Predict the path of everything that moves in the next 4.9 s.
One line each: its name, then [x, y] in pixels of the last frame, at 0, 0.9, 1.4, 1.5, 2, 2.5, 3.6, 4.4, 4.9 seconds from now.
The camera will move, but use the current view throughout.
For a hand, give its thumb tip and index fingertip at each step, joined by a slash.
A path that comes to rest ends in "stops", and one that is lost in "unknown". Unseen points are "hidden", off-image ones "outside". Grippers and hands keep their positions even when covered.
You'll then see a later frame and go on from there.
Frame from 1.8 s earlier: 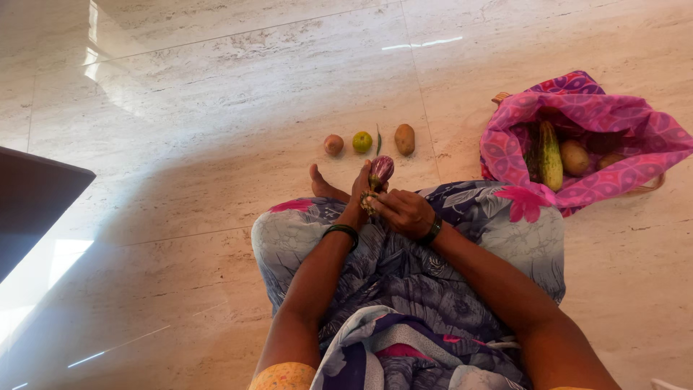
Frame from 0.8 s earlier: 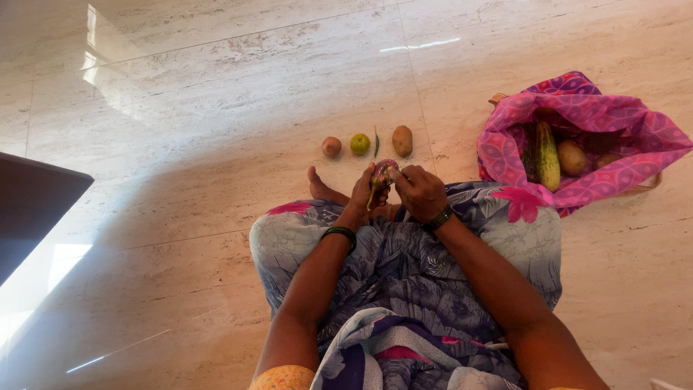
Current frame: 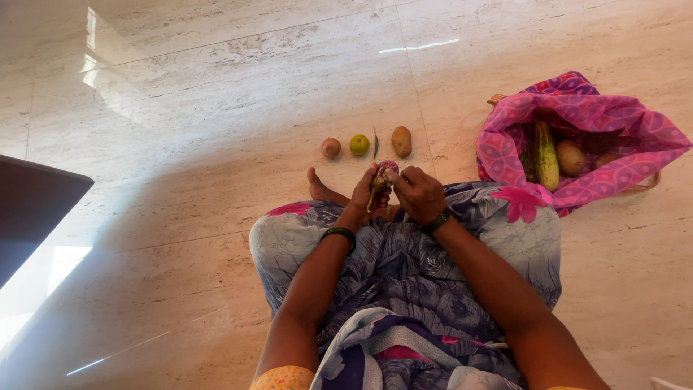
small patterned cloth: [388, 174] [375, 186] [401, 169] [399, 170] [394, 171] [371, 194] [370, 197] [397, 170] [395, 172]
right hand: [395, 184]/[389, 170] [387, 192]/[379, 180] [404, 173]/[404, 161] [401, 176]/[401, 163] [397, 178]/[396, 165] [380, 207]/[375, 189] [377, 207]/[368, 192] [401, 175]/[400, 162] [402, 175]/[400, 164]

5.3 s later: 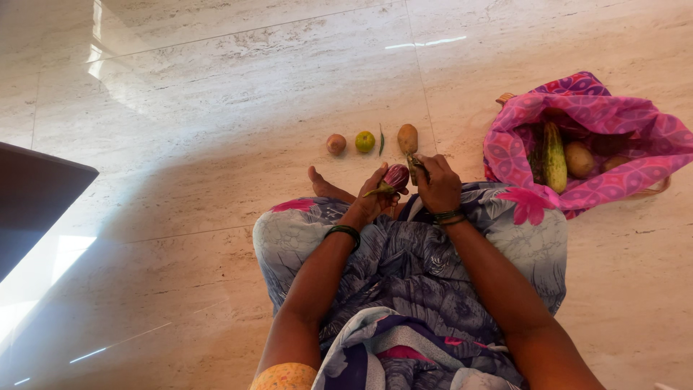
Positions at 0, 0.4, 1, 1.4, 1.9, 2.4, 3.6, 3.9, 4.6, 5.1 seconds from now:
small patterned cloth: [415, 165] [380, 188] [404, 170] [394, 173] [387, 179] [401, 171] [393, 174] [381, 188] [385, 182] [400, 170]
right hand: [418, 166]/[418, 155] [392, 200]/[382, 181] [409, 176]/[404, 161] [407, 181]/[395, 166] [396, 188]/[388, 175] [405, 177]/[400, 163] [404, 184]/[396, 168] [390, 197]/[381, 182] [397, 190]/[385, 177] [405, 177]/[403, 165]

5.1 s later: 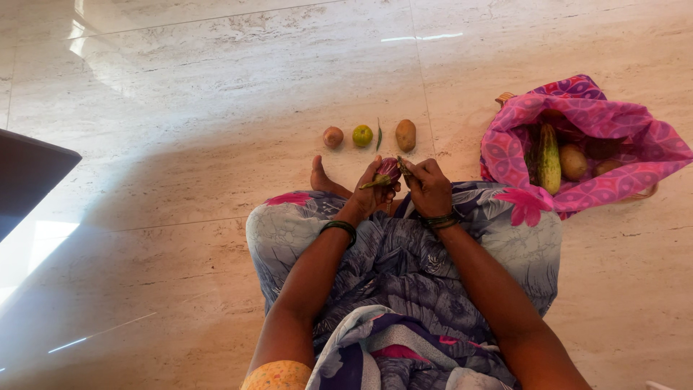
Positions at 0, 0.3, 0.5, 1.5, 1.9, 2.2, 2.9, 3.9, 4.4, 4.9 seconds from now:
small patterned cloth: [403, 166] [392, 173] [391, 173] [408, 164] [390, 173] [409, 165] [398, 168] [403, 168] [387, 180] [401, 170]
left hand: [376, 155]/[397, 172] [374, 156]/[394, 170] [375, 155]/[395, 173] [384, 163]/[394, 161] [379, 160]/[389, 158] [388, 165]/[397, 166] [379, 161]/[394, 166] [380, 162]/[392, 169] [378, 159]/[389, 168] [375, 160]/[397, 172]
right hand: [407, 173]/[406, 160] [402, 181]/[393, 168] [401, 180]/[391, 167] [412, 168]/[410, 156] [400, 183]/[392, 170] [412, 171]/[409, 159] [409, 179]/[400, 164] [411, 175]/[404, 160] [399, 187]/[390, 172] [411, 176]/[403, 161]

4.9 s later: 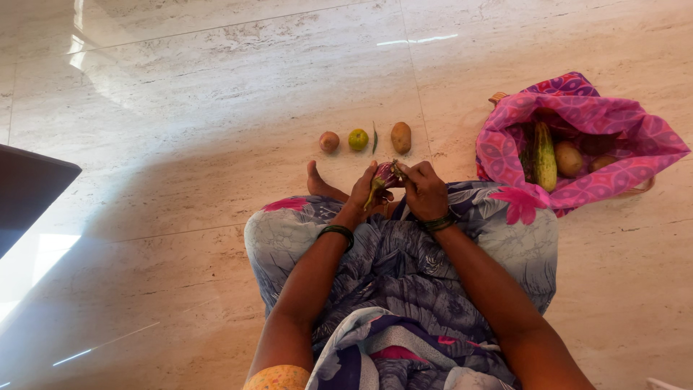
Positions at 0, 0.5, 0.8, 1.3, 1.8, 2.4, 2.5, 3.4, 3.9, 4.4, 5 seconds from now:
small patterned cloth: [397, 171] [394, 172] [401, 171] [389, 177] [402, 171] [371, 201] [376, 195] [391, 185] [374, 204] [374, 202] [398, 179]
left hand: [372, 161]/[394, 173] [378, 160]/[395, 174] [386, 168]/[396, 170] [375, 163]/[388, 173] [373, 163]/[390, 173] [374, 167]/[385, 173] [372, 168]/[384, 174] [373, 168]/[390, 182] [381, 173]/[385, 178] [372, 170]/[384, 178] [379, 166]/[392, 177]
right hand: [407, 176]/[398, 162] [404, 179]/[394, 167] [407, 174]/[403, 163] [400, 184]/[389, 170] [410, 173]/[407, 161] [384, 208]/[374, 195] [387, 203]/[377, 190] [399, 191]/[392, 177] [382, 210]/[372, 198] [387, 209]/[375, 199] [408, 187]/[399, 172]

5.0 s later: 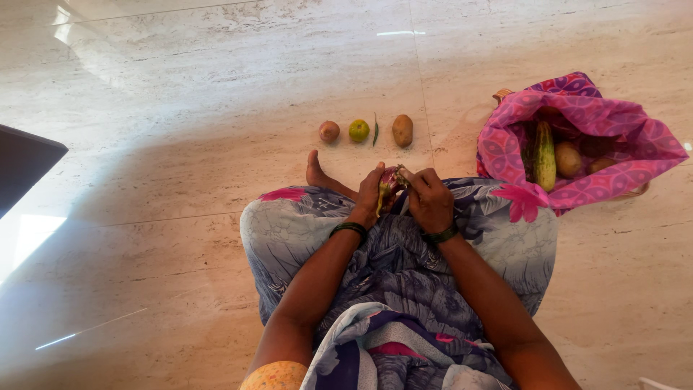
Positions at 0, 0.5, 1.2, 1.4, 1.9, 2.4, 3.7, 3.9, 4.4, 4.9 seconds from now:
left hand: [381, 163]/[394, 174] [377, 162]/[386, 172] [385, 165]/[393, 168] [385, 165]/[394, 167] [386, 164]/[396, 171] [382, 162]/[394, 174] [379, 163]/[400, 184] [377, 163]/[398, 182] [380, 163]/[400, 187] [380, 161]/[402, 180]
right hand: [411, 185]/[402, 170] [401, 193]/[390, 178] [404, 190]/[394, 176] [409, 187]/[399, 173] [416, 179]/[412, 163] [408, 191]/[399, 174] [412, 180]/[409, 166] [411, 184]/[408, 166] [412, 182]/[406, 166] [416, 177]/[413, 161]

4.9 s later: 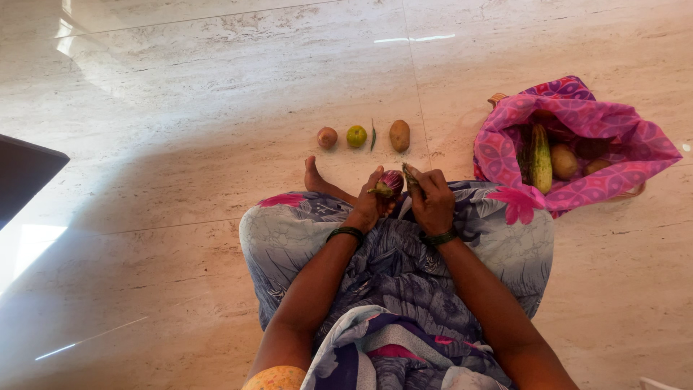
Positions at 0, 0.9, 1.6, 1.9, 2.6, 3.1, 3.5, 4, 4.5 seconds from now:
small patterned cloth: [409, 175] [409, 178] [394, 181] [405, 177] [408, 176] [396, 180] [401, 180] stops
left hand: [377, 166]/[398, 185] [383, 170]/[403, 170] [379, 168]/[397, 191] [382, 170]/[401, 194] stops
right hand: [413, 181]/[410, 165] [412, 183]/[408, 172] [405, 192]/[394, 175] [411, 187]/[405, 170] [415, 186]/[409, 169] [405, 191]/[397, 176] [411, 189]/[401, 172] [411, 185]/[407, 170] [412, 186]/[408, 172]

